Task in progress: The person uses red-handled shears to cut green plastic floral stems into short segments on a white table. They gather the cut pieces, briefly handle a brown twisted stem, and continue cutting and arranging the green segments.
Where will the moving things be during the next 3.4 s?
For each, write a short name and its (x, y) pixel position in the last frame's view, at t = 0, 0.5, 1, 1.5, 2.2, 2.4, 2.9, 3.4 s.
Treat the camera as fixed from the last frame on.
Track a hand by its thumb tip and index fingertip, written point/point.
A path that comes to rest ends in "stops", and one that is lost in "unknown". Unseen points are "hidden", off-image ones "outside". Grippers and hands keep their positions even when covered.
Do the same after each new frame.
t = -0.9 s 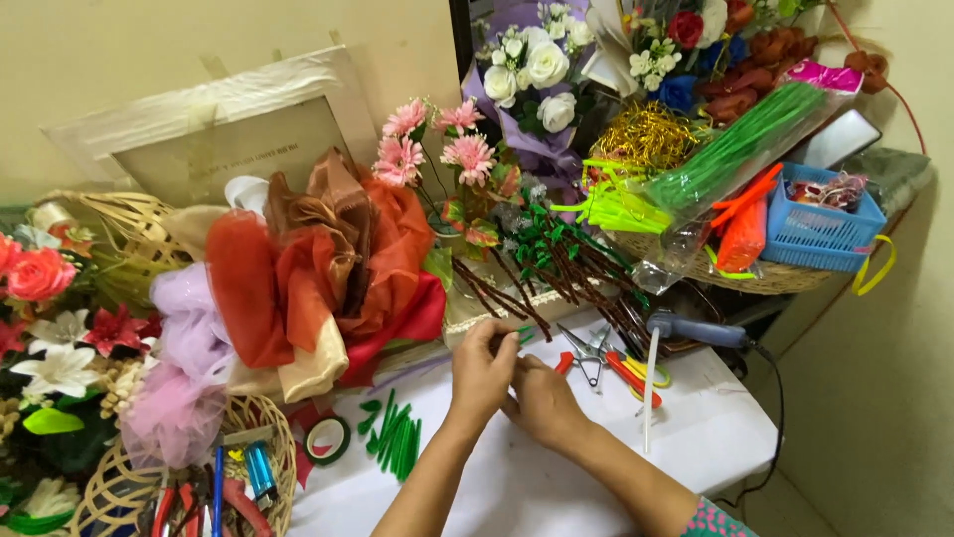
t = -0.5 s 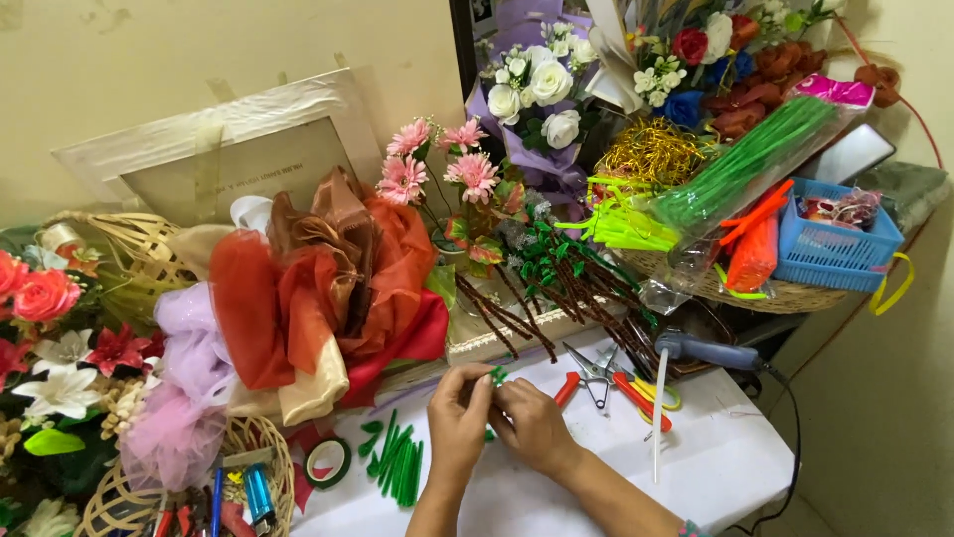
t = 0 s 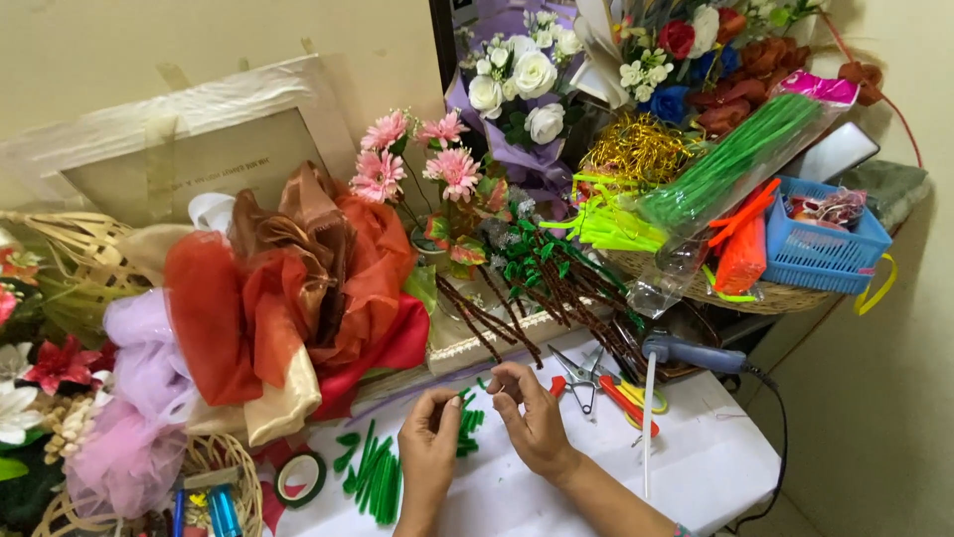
left hand: (455, 402)/(460, 406) (474, 410)/(478, 412) (472, 408)/(476, 411) (475, 404)/(479, 408) (472, 405)/(477, 407) (468, 404)/(472, 405) (475, 403)/(476, 401) (476, 406)/(479, 403)
right hand: (499, 395)/(493, 375) (484, 404)/(483, 384) (485, 399)/(482, 396) stops

